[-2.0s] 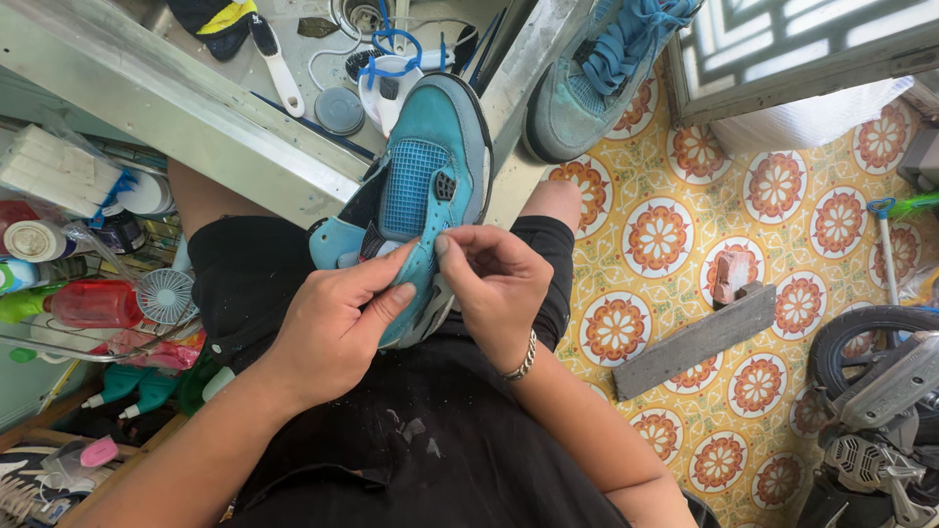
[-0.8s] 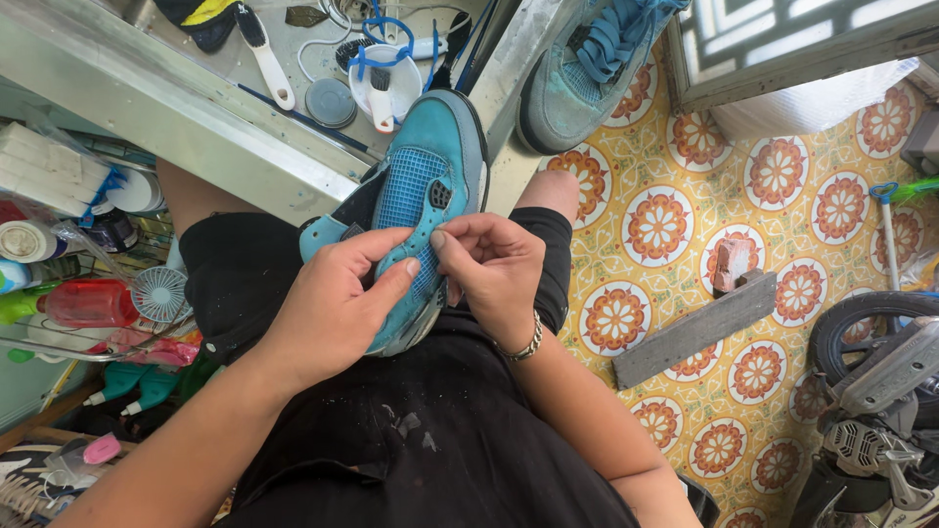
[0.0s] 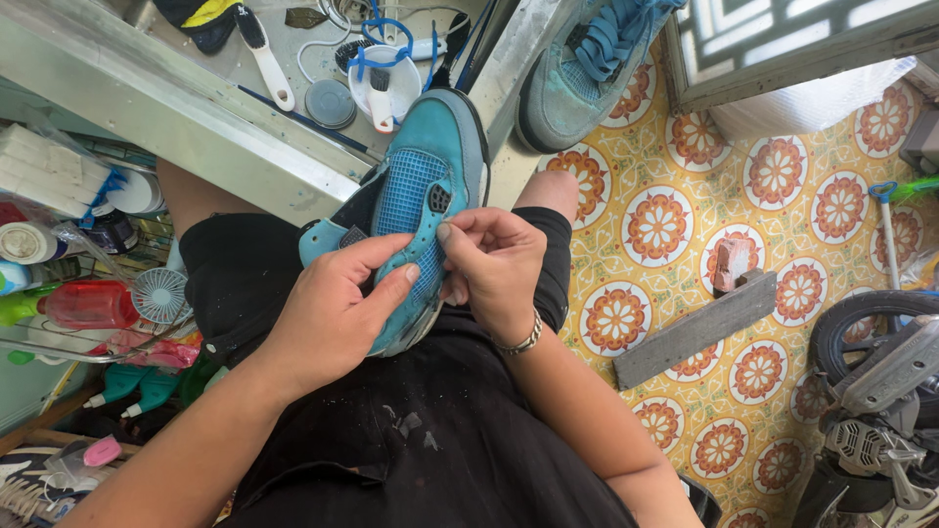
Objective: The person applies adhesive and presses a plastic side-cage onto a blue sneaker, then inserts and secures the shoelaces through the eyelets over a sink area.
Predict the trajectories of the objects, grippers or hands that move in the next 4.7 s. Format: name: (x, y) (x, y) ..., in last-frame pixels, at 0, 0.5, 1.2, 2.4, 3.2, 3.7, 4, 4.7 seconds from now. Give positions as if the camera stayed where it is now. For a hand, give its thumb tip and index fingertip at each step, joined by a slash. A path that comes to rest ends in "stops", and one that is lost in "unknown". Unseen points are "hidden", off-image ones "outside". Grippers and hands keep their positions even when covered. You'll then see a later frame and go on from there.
unlaced blue sneaker: (412, 217) (412, 216) (409, 218) (401, 216) (389, 218) (400, 220) (402, 222) (408, 219)
left hand: (415, 274)/(431, 248) (412, 273)/(420, 243) (412, 273)/(419, 244) (408, 272)/(428, 253) (386, 263)/(392, 226) (429, 270)/(414, 242) (435, 272)/(422, 245) (444, 270)/(430, 232)
right hand: (448, 232)/(450, 231) (435, 247)/(439, 244) (439, 237)/(442, 239) (448, 219)/(472, 207) (442, 236)/(443, 219) (457, 250)/(468, 224) (451, 246)/(484, 203) (471, 237)/(491, 199)

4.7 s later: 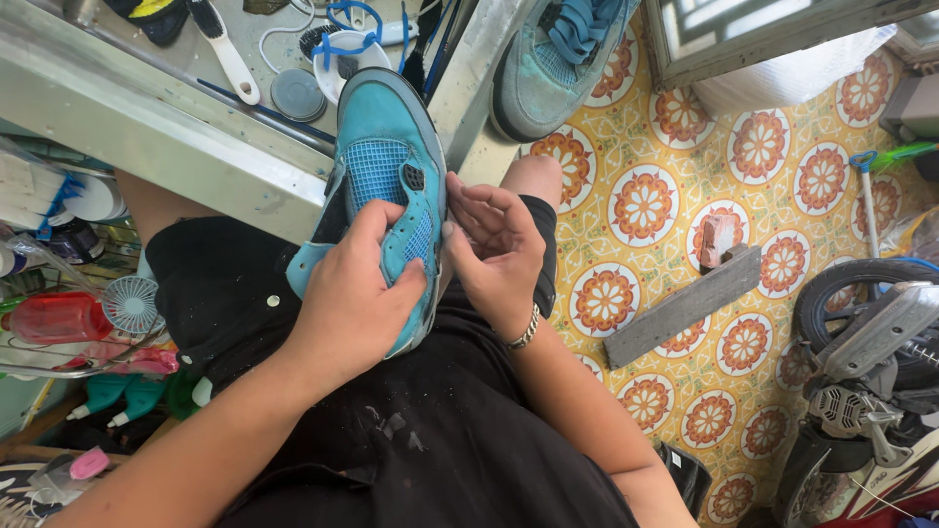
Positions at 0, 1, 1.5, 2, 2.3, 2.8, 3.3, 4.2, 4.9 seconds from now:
left hand: (421, 262)/(406, 224) (418, 256)/(409, 227) (422, 263)/(403, 229) (432, 258)/(416, 220) (435, 260)/(419, 226) (434, 260)/(417, 228) (426, 253)/(411, 220) (413, 274)/(416, 203) (432, 278)/(431, 216)
right hand: (449, 227)/(468, 188) (486, 220)/(480, 204) (445, 223)/(439, 202) (451, 231)/(446, 214) (450, 244)/(445, 231) (452, 244)/(448, 231) (453, 252)/(449, 247) (467, 195)/(455, 189) (488, 185)/(461, 181)

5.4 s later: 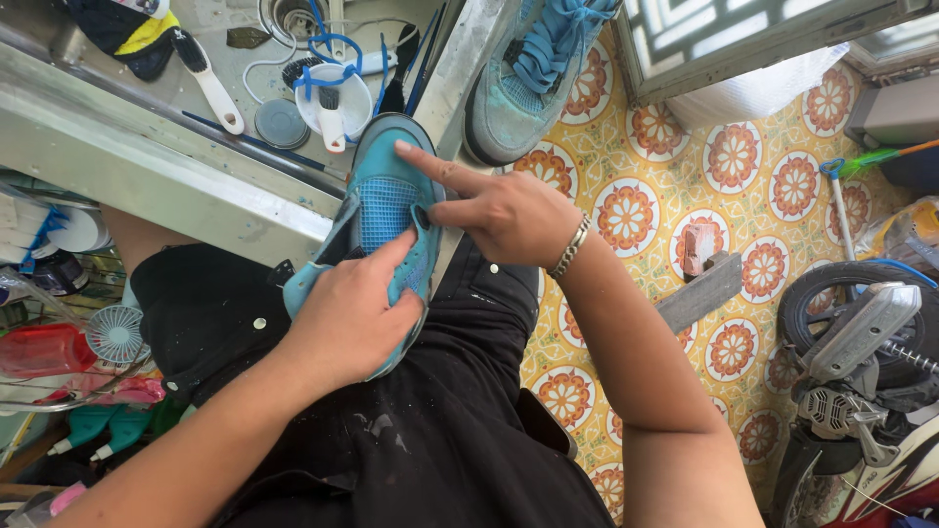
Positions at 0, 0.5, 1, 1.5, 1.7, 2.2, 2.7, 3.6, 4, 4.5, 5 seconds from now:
unlaced blue sneaker: (377, 243) (377, 246) (377, 243) (376, 246) (375, 244) (386, 243) (355, 235) (307, 227) (318, 218) (272, 219) (347, 253)
left hand: (410, 296)/(405, 234) (410, 296)/(408, 232) (407, 297)/(402, 235) (410, 298)/(408, 233) (413, 295)/(409, 229) (433, 301)/(414, 239) (307, 295)/(350, 287) (367, 317)/(349, 238) (362, 309)/(356, 231) (308, 219)/(278, 187) (321, 288)/(359, 250)
right hand: (474, 223)/(446, 223) (459, 217)/(438, 212) (466, 227)/(448, 226) (491, 214)/(485, 207) (456, 254)/(450, 220) (490, 274)/(510, 275) (515, 255)/(499, 235) (410, 308)/(399, 272) (400, 311)/(413, 262) (325, 356)/(356, 280) (445, 299)/(483, 213)

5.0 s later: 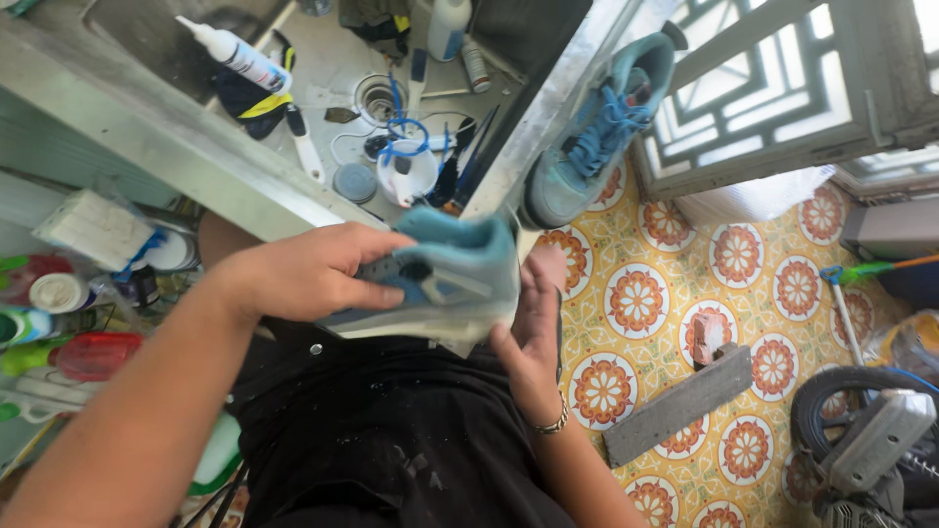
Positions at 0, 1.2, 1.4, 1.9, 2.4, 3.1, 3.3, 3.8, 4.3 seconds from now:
unlaced blue sneaker: (418, 279) (413, 219) (419, 252) (440, 240) (447, 253) (439, 242) (434, 233) stops
left hand: (400, 303)/(431, 277) (421, 182)/(436, 153) (412, 253)/(441, 214) (454, 319)/(458, 283) (462, 312)/(438, 307) (460, 311)/(440, 308) (445, 286)/(423, 279) (424, 283)/(444, 278) (448, 291)/(445, 276)
right hand: (493, 326)/(528, 258) (452, 271)/(479, 214) (433, 338)/(484, 265) (466, 318)/(483, 278) (483, 328)/(484, 300) (482, 317)/(465, 289) (465, 293)/(451, 269) (479, 279)/(467, 256) (484, 292)/(509, 251)

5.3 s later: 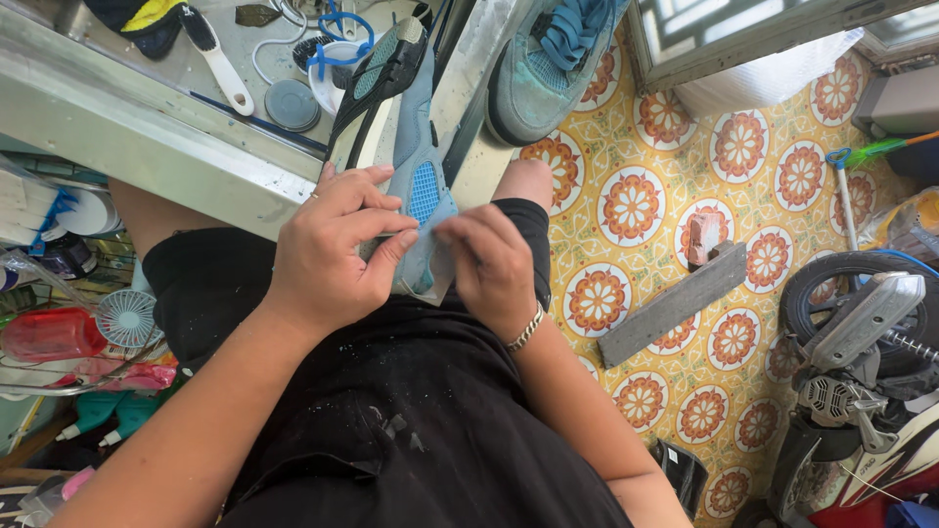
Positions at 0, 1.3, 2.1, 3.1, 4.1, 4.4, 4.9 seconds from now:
right hand: (448, 235)/(443, 227) (431, 237)/(433, 236) (445, 204)/(443, 203) (440, 203)/(440, 203) (438, 215)/(439, 213) stops

